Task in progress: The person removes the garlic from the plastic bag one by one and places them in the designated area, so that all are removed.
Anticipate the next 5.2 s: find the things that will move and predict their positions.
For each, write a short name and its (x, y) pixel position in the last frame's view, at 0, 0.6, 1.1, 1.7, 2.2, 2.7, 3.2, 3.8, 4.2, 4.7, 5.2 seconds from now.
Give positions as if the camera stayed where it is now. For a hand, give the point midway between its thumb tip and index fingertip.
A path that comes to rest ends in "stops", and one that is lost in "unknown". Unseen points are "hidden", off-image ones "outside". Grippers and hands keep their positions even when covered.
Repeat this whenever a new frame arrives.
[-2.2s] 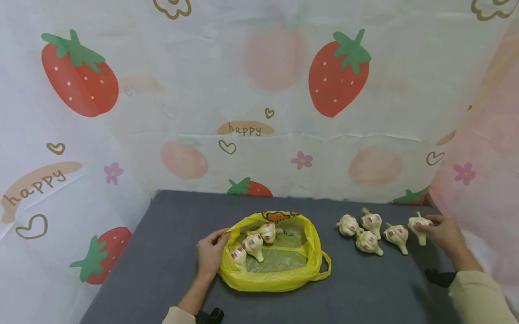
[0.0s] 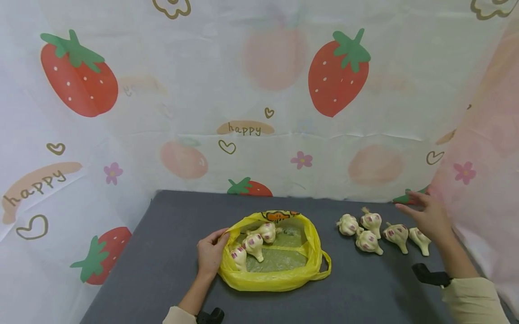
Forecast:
right hand: (388, 195) (351, 196) (328, 199) (297, 211) (278, 219) (271, 223) (265, 227) stops

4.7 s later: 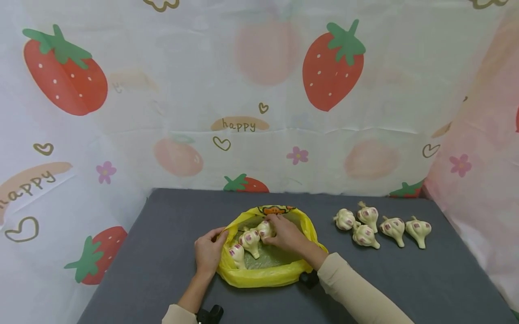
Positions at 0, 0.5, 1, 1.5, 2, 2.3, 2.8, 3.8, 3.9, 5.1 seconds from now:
white garlic bulb with purple marks: (265, 231) (264, 232) (264, 231) (270, 230) (276, 229) (279, 226) (287, 225) (308, 223) (313, 222) (360, 226)
right hand: (260, 226) (259, 226) (259, 226) (265, 225) (271, 222) (273, 222) (281, 220) (302, 218) (306, 218) (349, 218)

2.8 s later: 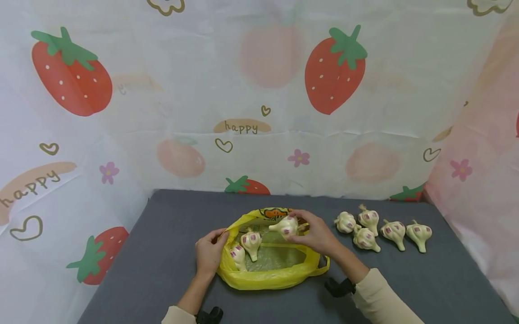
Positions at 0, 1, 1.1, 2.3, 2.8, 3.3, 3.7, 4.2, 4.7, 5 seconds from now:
white garlic bulb with purple marks: (288, 227) (309, 224) (314, 224) (360, 228) (373, 231) (384, 235) (394, 238) (398, 246) stops
right hand: (282, 222) (303, 220) (307, 220) (350, 220) (361, 224) (373, 228) (383, 230) (385, 237) stops

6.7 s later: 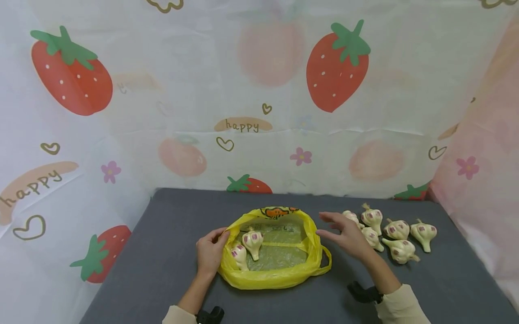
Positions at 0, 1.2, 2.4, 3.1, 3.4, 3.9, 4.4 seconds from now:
right hand: (310, 218) (269, 226) (252, 231) (248, 233) (248, 234) (250, 233) (256, 229)

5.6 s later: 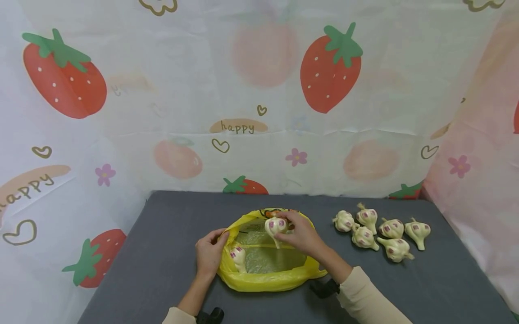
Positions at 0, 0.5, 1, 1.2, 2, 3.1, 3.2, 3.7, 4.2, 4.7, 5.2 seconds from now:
white garlic bulb with purple marks: (275, 228) (283, 224) (292, 221) (296, 220) (323, 217) (360, 218) (363, 219) (376, 221) (392, 224) (405, 228) (415, 236)
right hand: (270, 222) (278, 218) (286, 216) (291, 215) (317, 212) (350, 213) (353, 213) (364, 214) (378, 216) (390, 220) (400, 229)

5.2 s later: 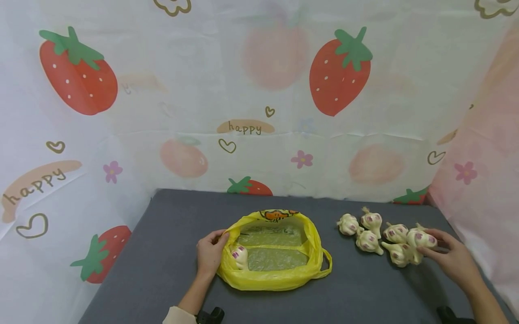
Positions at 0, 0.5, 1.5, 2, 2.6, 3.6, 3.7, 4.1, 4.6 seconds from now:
white garlic bulb with purple marks: (420, 241) (430, 252) (430, 263) stops
right hand: (405, 233) (415, 241) (414, 251) (416, 250) (405, 233) (334, 223) (328, 223) (311, 223) (287, 226)

